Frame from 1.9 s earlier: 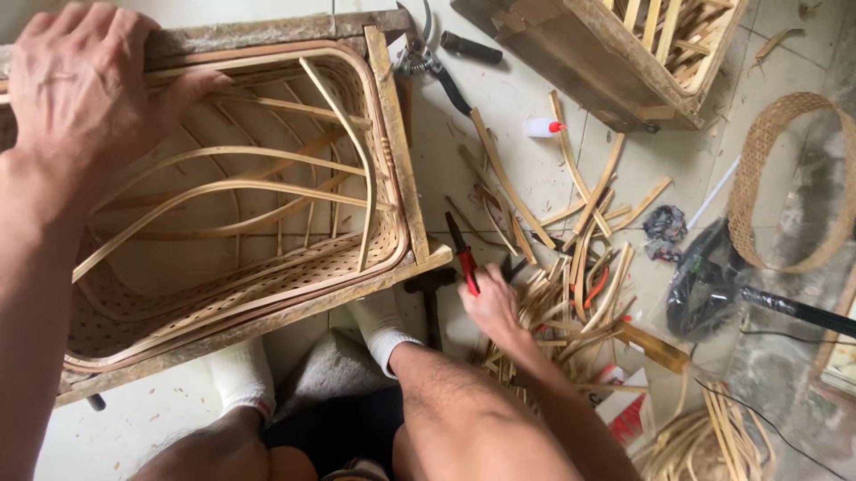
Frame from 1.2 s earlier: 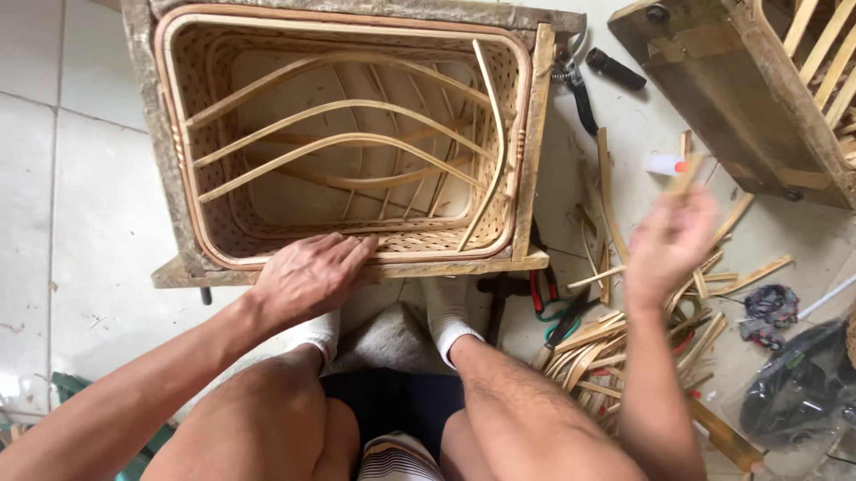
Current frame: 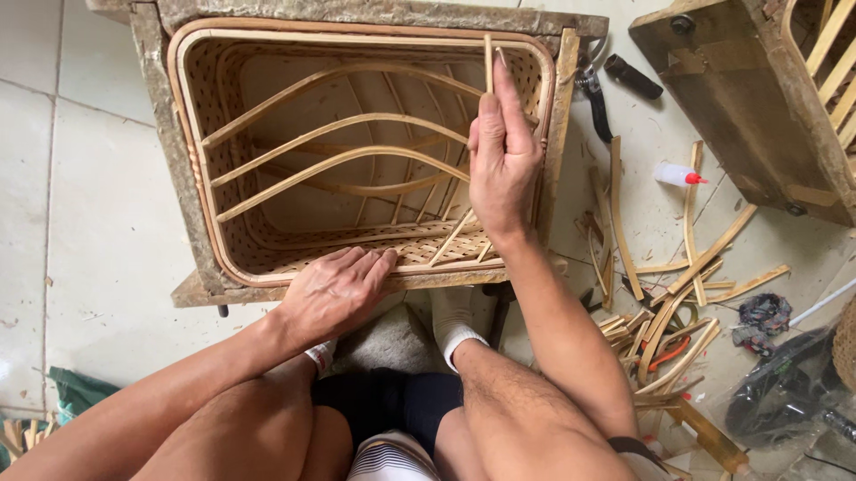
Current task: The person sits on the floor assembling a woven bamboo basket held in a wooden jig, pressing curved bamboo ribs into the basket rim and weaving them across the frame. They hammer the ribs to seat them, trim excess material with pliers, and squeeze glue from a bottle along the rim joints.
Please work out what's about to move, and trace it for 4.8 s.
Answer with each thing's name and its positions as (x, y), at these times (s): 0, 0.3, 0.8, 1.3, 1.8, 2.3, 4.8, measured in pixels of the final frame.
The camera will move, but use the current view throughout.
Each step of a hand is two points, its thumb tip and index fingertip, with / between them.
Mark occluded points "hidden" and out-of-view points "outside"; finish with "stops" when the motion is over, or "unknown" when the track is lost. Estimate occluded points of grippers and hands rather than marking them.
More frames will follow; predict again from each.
woven basket in wooden jig: (364, 154) (366, 153) (357, 163) (363, 171) (335, 156) (392, 145) hidden
bamboo rib strip: (487, 144) (476, 145) (467, 172) (468, 158) stops
bamboo rib strip: hidden hidden hidden hidden (602, 212) (636, 222) (413, 159)
left hand: (376, 288)/(386, 254) (377, 289)/(384, 253) (413, 104)/(478, 28) (394, 91)/(430, 46) (348, 300)/(360, 248) (362, 290)/(360, 252) unknown
right hand: (487, 100)/(498, 53) (466, 100)/(473, 54) (448, 103)/(451, 65) (540, 151)/(538, 129) (585, 232)/(591, 216) (689, 136)/(670, 133) (645, 178)/(625, 175)

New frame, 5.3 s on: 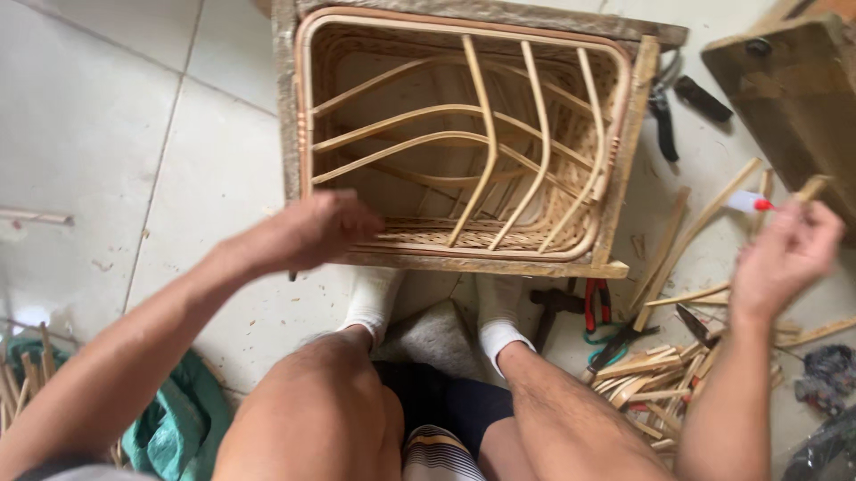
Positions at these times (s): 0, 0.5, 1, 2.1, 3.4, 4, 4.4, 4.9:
woven basket in wooden jig: (461, 136) (447, 143) (400, 128) (473, 118) (468, 134) (452, 140) (462, 130) (455, 134)
red-handled pliers: (597, 299) (597, 299) (597, 299) (432, 222) (429, 223) (650, 342) (549, 297) (548, 286)
bamboo rib strip: (789, 220) (598, 345) hidden hidden hidden hidden hidden hidden
left hand: (367, 225)/(377, 215) (328, 249)/(333, 247) (269, 228)/(266, 227) (332, 237)/(352, 258) (344, 257)/(348, 282) (374, 274)/(420, 247) (404, 273)/(447, 246) (399, 278)/(446, 249)
right hand: (783, 204)/(784, 202) (599, 326)/(591, 319) (595, 345)/(604, 339) (491, 252)/(453, 209) (495, 253)/(468, 211) (623, 359)/(633, 358) (542, 308)/(574, 278) (547, 309)/(579, 282)

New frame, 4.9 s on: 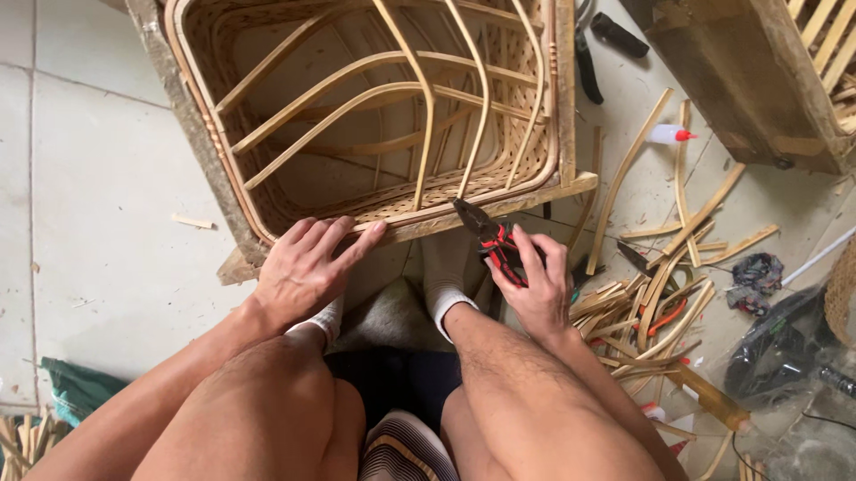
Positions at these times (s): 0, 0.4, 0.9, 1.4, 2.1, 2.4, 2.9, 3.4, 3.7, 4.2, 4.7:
woven basket in wooden jig: (368, 94) (369, 99) (364, 105) (368, 103) (374, 106) (370, 103) (387, 100) (391, 97) (387, 93) (380, 102) (359, 101)
red-handled pliers: (492, 240) (523, 250) (487, 255) (582, 254) (574, 250) stops
bamboo rib strip: hidden hidden hidden hidden (455, 294) (599, 217) (388, 86) (391, 93) (375, 102) (346, 106) (378, 99)
left hand: (340, 259)/(381, 220) (342, 258)/(379, 222) (356, 254)/(351, 224) (352, 258)/(353, 210) (353, 260)/(352, 212) (365, 248)/(357, 221) (370, 253)/(365, 219) (377, 253)/(368, 221) (295, 66)/outside (257, 23)/outside (261, 204)/(244, 145)
right hand: (496, 264)/(521, 231) (507, 262)/(546, 238) (484, 275)/(510, 247) (551, 267)/(590, 255) (459, 297)/(469, 287) (582, 242)/(586, 226) (363, 12)/outside (363, 24)/outside (331, 22)/outside (295, 24)/outside (634, 126)/(631, 115)

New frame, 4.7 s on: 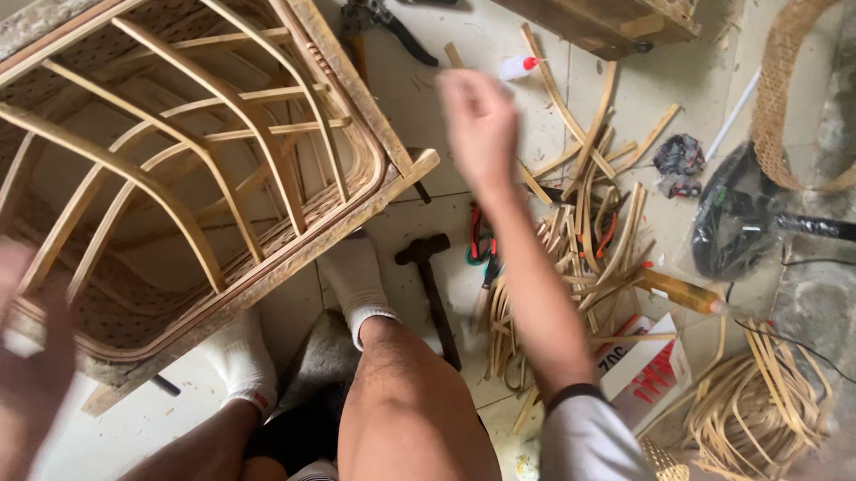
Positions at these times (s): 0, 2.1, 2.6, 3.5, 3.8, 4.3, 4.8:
woven basket in wooden jig: (167, 160) (187, 139) (188, 141) (150, 160) (153, 155) (144, 157) (131, 150)
dark hammer: (432, 291) (432, 291) (432, 291) (432, 291) (439, 264) (305, 218) (326, 203)
bamboo rib strip: (479, 114) (123, 180) (153, 196) (89, 185) stops
left hand: (105, 305)/(53, 256) outside outside (195, 332)/(204, 300) (191, 331)/(208, 290) (202, 338)/(214, 293) (204, 335)/(173, 296)
right hand: (439, 73)/(437, 63) (3, 137)/outside (40, 154)/(25, 121) (426, 268)/(445, 246) (447, 262)/(453, 257) (425, 216)/(425, 192) (449, 209)/(449, 200)

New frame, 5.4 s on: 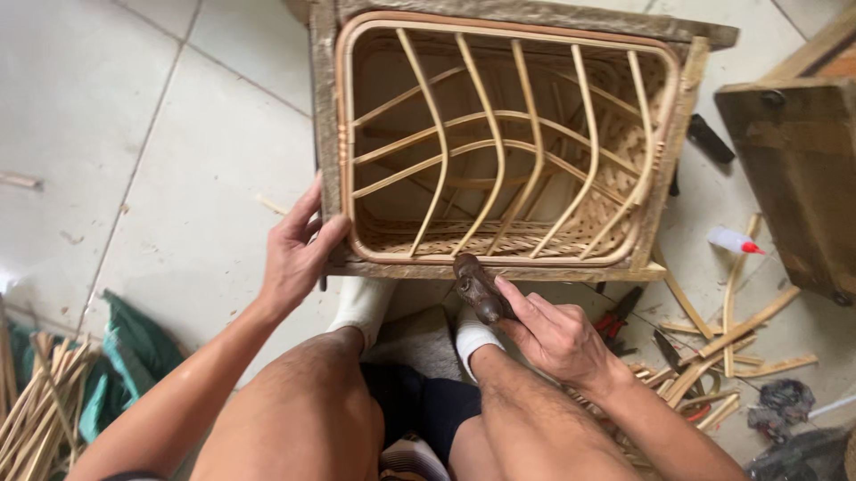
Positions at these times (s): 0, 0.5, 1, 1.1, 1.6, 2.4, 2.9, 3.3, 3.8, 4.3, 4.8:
woven basket in wooden jig: (498, 144) (494, 135) (491, 131) (491, 131) (491, 131) (494, 146) (500, 144) (503, 143) (479, 155) (468, 150) (459, 138)
dark hammer: (508, 307) (371, 250) (437, 132) (484, 104) (423, 89) (659, 109) (526, 55) (453, 23) (636, 142) (689, 120) (655, 326)
left hand: (341, 218)/(327, 170) (288, 193)/(321, 175) (219, 71)/(257, 57) (218, 16)/(262, 1) outside outside outside outside (374, 194)/(375, 161) (361, 277)/(402, 259) (360, 272)/(405, 256)
right hand: (501, 323)/(499, 279) (373, 263)/(361, 210) (424, 145)/(418, 93) (450, 111)/(449, 54) (423, 101)/(426, 47) (637, 74)/(641, 38) (502, 64)/outside (434, 43)/outside (614, 118)/(611, 90) (688, 80)/(679, 69) (643, 291)/(650, 265)

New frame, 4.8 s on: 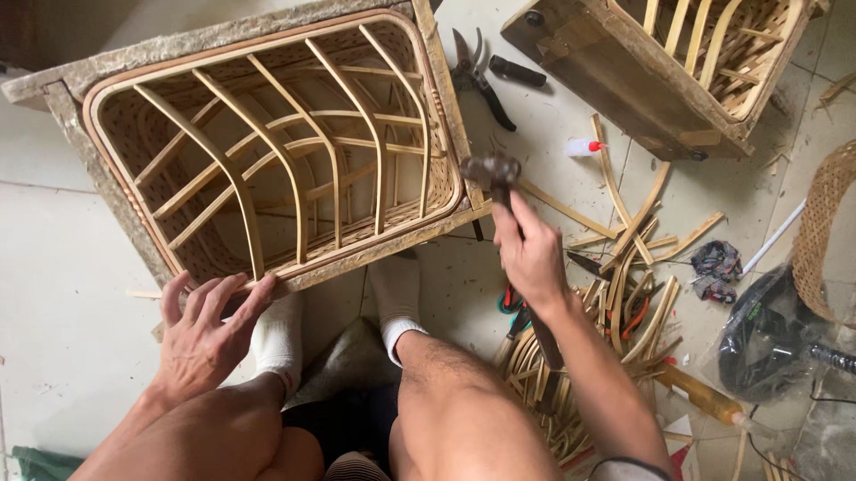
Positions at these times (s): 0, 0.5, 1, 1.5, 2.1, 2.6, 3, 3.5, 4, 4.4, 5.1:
woven basket in wooden jig: (274, 154) (287, 150) (275, 118) (271, 118) (296, 113) (287, 137) (284, 141) (284, 140) (286, 142) (280, 148) (290, 123)
dark hammer: (519, 240) (517, 265) (480, 55) (469, 72) (490, 212) (466, 108) outside outside outside (407, 4) (159, 124)
left hand: (246, 310)/(270, 276) (269, 294)/(243, 258) (188, 254)/(181, 244) (196, 205)/(197, 207) (202, 156)/(129, 98) (217, 241)/(179, 195) (225, 257)/(191, 217) (227, 258)/(193, 215) (240, 288)/(205, 237) (242, 289)/(206, 240) (245, 269)/(212, 227)
right hand: (495, 215)/(494, 191) (481, 247)/(491, 240) (438, 6)/outside (417, 39)/(442, 30) (470, 216)/(474, 214) (434, 59)/(436, 86) outside outside outside outside (150, 136)/(125, 103)

